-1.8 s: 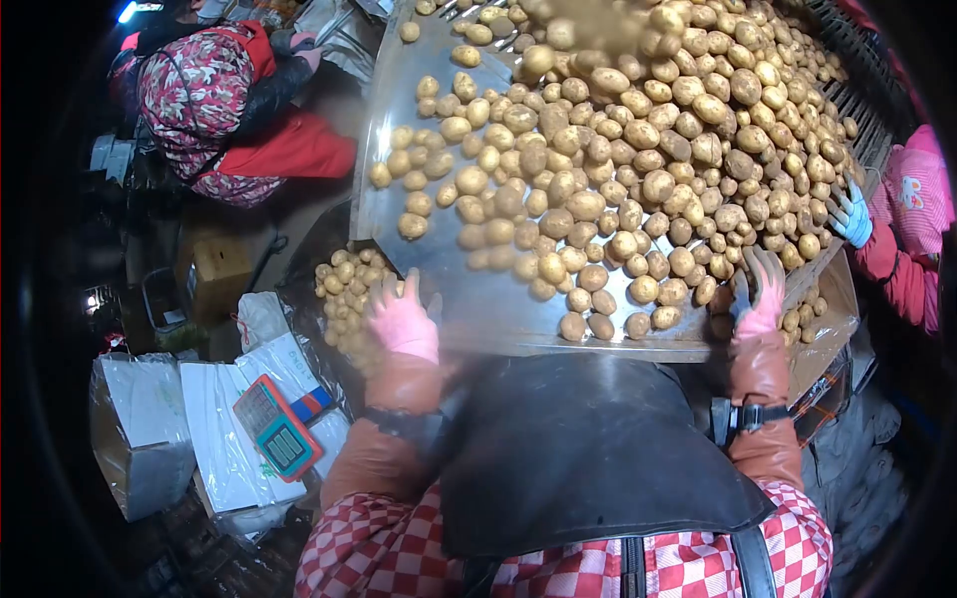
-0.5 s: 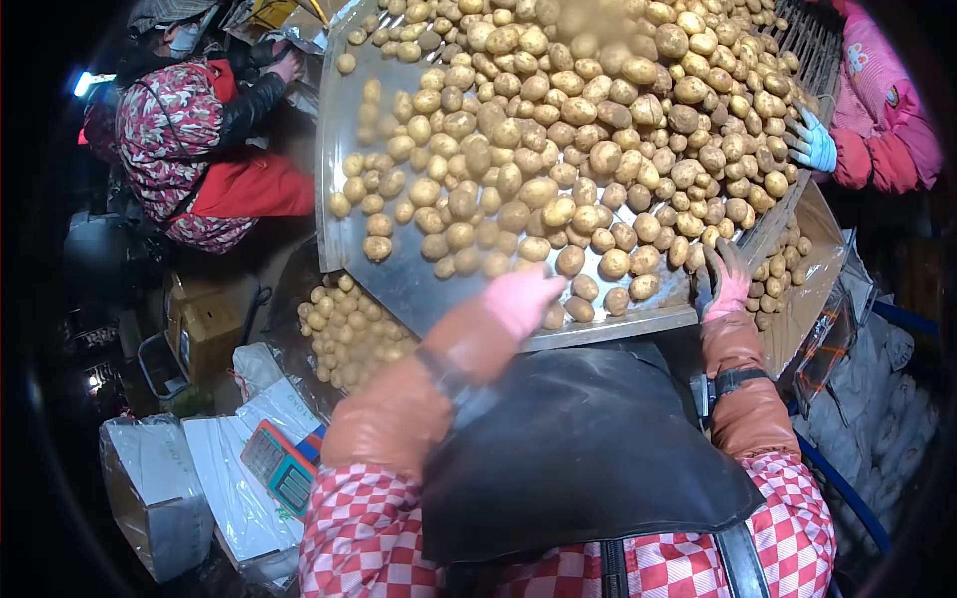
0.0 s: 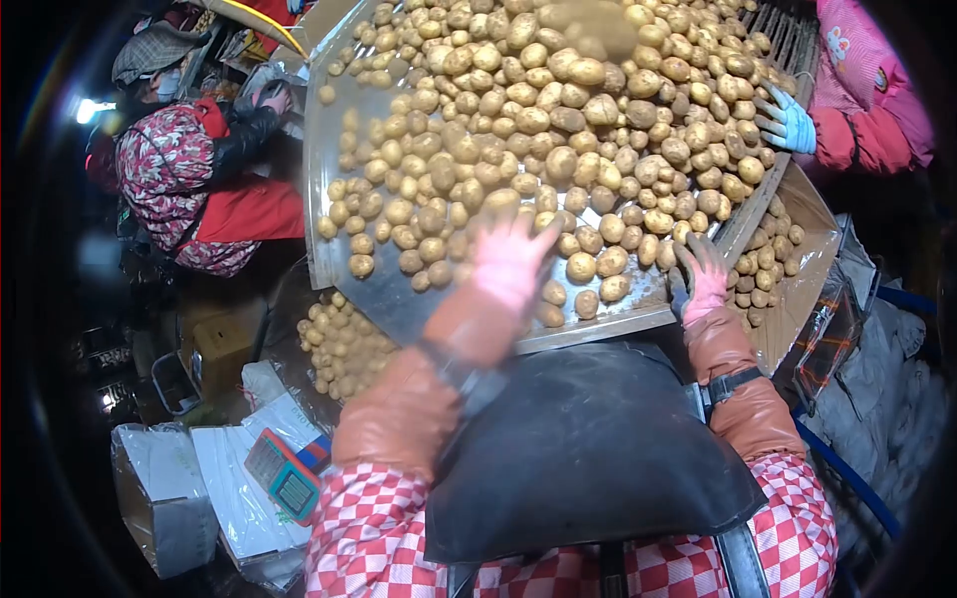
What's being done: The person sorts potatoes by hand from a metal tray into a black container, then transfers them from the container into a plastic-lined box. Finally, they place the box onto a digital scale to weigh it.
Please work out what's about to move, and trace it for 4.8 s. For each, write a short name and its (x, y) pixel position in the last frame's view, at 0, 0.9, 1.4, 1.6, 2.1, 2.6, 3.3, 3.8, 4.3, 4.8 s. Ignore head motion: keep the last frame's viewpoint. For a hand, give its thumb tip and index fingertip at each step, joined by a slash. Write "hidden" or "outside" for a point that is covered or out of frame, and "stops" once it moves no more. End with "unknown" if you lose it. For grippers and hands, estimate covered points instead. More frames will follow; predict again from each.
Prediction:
small round potato: hidden hidden hidden hidden (576, 254) (612, 265) hidden hidden hidden hidden
left hand: (544, 256)/(551, 229) (513, 285)/(520, 263) (573, 265)/(579, 247) (578, 271)/(580, 247) (591, 269)/(593, 244) (631, 284)/(634, 277) (399, 308)/(384, 295) (478, 298)/(473, 279) (592, 292)/(588, 267) (374, 324)/(373, 314)
right hand: (679, 272)/(679, 245) (647, 284)/(628, 266) (725, 298)/(725, 276) (719, 281)/(719, 260) (657, 236)/(653, 223) (640, 287)/(628, 255) (723, 208)/(729, 168) (701, 228)/(700, 206) (673, 226)/(677, 208) (656, 281)/(639, 250)

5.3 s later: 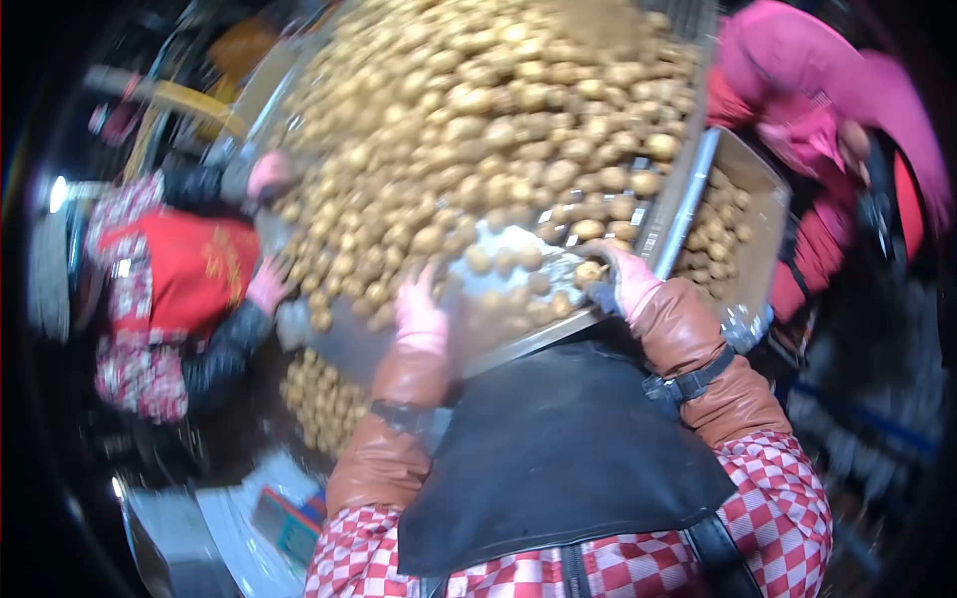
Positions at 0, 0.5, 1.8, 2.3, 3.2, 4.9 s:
plastic-lined white cardboard box: (172, 541) (172, 541) (172, 541) (172, 541) outside (688, 239)
single yellow potato: (589, 274) (909, 409) hidden hidden hidden hidden
left hand: (449, 284)/(437, 259) (485, 269)/(463, 226) (461, 308)/(443, 283) (360, 532)/(339, 520) (202, 597)/outside (503, 382)/(505, 344)
right hand: (587, 283)/(587, 252) (907, 403)/(917, 401) (804, 234)/(810, 222) (542, 311)/(531, 282) (549, 289)/(546, 265) (781, 323)/(776, 314)

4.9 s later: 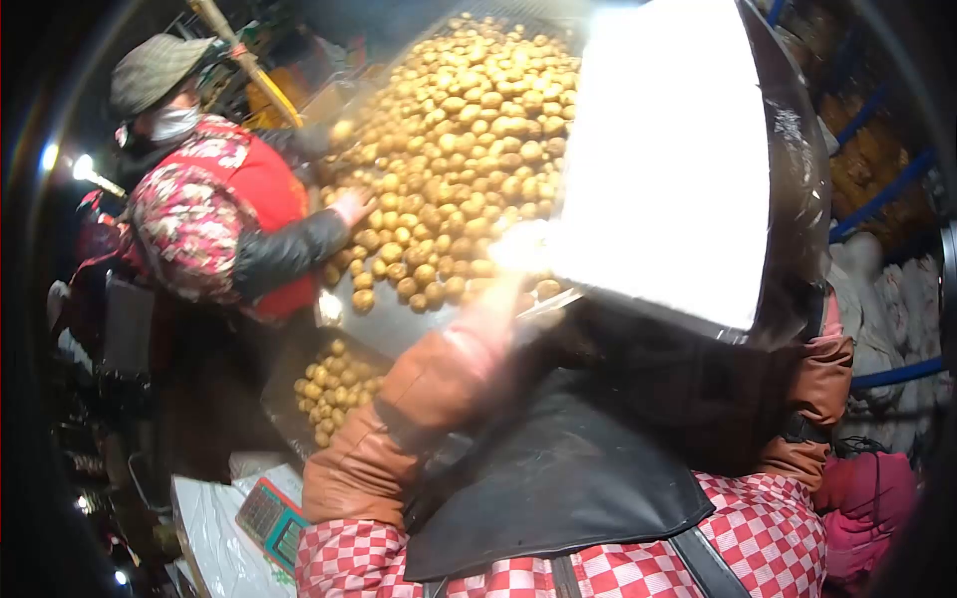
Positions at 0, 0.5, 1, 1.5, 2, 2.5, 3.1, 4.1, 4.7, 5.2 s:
plastic-lined white cardboard box: (688, 172) (756, 218) (727, 258) (740, 208) stops
left hand: (546, 257)/(546, 259) (456, 337)/(448, 312) (437, 333)/(431, 322) (440, 336)/(417, 307) (508, 250)/(496, 231) (497, 138)/(480, 121) (503, 149)/(510, 152) (537, 156)/(545, 148) (536, 172)/(541, 167) (551, 143)/(561, 150)
right hand: (794, 275)/(789, 275) (806, 289)/(809, 285) (760, 318)/(761, 308) (621, 202)/(616, 187) (530, 211)/(513, 189) (549, 170)/(544, 164) (513, 91)/(505, 79) (574, 59)/(575, 51) (595, 179)/(579, 166) (571, 156)/(568, 151)

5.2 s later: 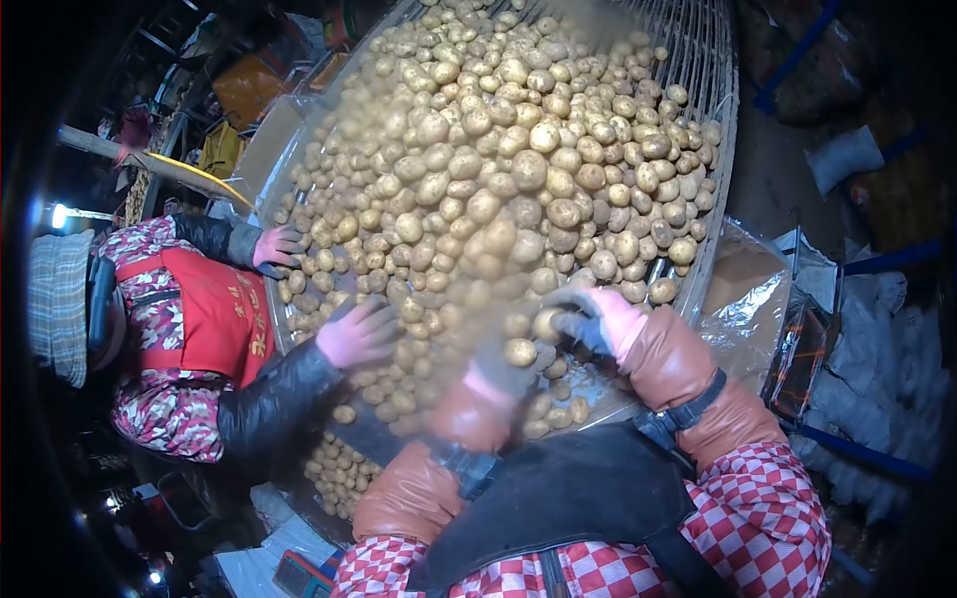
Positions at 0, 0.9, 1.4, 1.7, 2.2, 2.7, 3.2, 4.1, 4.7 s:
handful of potatoes: (522, 341) (523, 321) (527, 323) (508, 327) (503, 349) (495, 347) (495, 352) (487, 350) (454, 369)
left hand: (536, 323)/(549, 305) (537, 305)/(540, 283) (539, 309)/(551, 292) (519, 317)/(531, 284) (501, 325)/(521, 318) (506, 317)/(526, 300) (490, 320)/(519, 309) (501, 343)/(514, 315) (441, 355)/(452, 326)
right hand: (560, 312)/(557, 293) (595, 151)/(585, 128) (525, 280)/(513, 255) (540, 175)/(529, 153) (557, 144)/(546, 117) (556, 164)/(560, 146) (600, 145)/(599, 142) (490, 172)/(495, 161) (512, 188)/(506, 165)

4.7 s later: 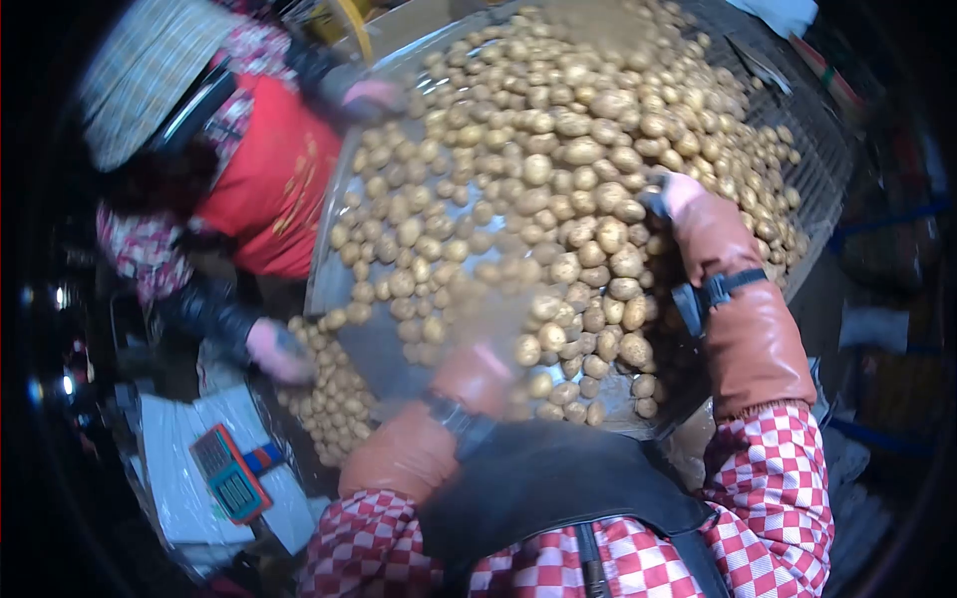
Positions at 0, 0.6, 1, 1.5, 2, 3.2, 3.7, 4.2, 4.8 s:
handful of potatoes: (540, 329) (376, 437) hidden hidden hidden hidden hidden hidden hidden
handful of potatoes: hidden hidden hidden hidden hidden hidden (543, 355) (542, 343) (577, 321)
left hand: (537, 310)/(555, 287) (359, 415)/(375, 405) (312, 451)/(312, 440) (445, 357)/(448, 336) (481, 322)/(478, 289) (473, 296)/(477, 287) (498, 315)/(498, 273) (423, 272)/(413, 255) (539, 259)/(546, 241)
right hand: (650, 195)/(653, 172) (394, 412)/(392, 403) (373, 443)/(363, 433) (518, 408)/(514, 396) (602, 388)/(597, 372) (538, 373)/(534, 355) (558, 318)/(528, 325) (541, 309)/(519, 316) (597, 293)/(565, 283)

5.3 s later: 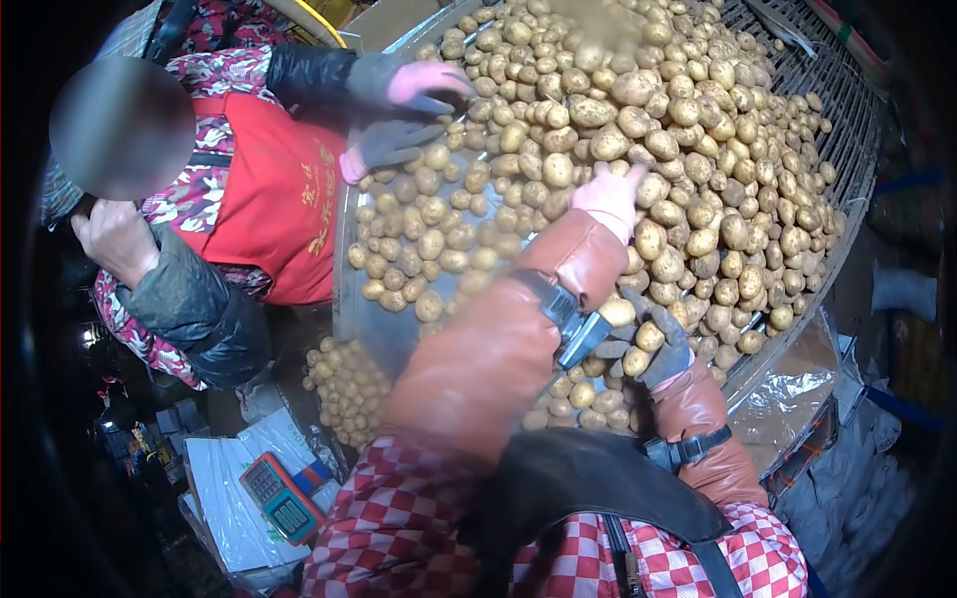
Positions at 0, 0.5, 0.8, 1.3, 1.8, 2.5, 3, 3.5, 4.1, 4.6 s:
handful of potatoes: (632, 332) (633, 333) (622, 336) (598, 355) (597, 338) (610, 350) (630, 349) (511, 407) hidden hidden
left hand: (622, 203)/(634, 169) (562, 235)/(559, 236) (524, 209)/(516, 187) (499, 244)/(503, 217) (460, 207)/(457, 187) (573, 341)/(571, 305) (555, 285)/(558, 259) (470, 393)/(468, 370) (429, 366)/(436, 344) (494, 274)/(493, 236)
right hand: (655, 306)/(622, 293) (597, 339)/(587, 310) (596, 337)/(579, 317) (605, 314)/(567, 315) (608, 300)/(568, 297) (615, 305)/(578, 302) (646, 326)/(618, 302) (502, 383)/(476, 393) (538, 385)/(520, 380) (622, 342)/(600, 333)

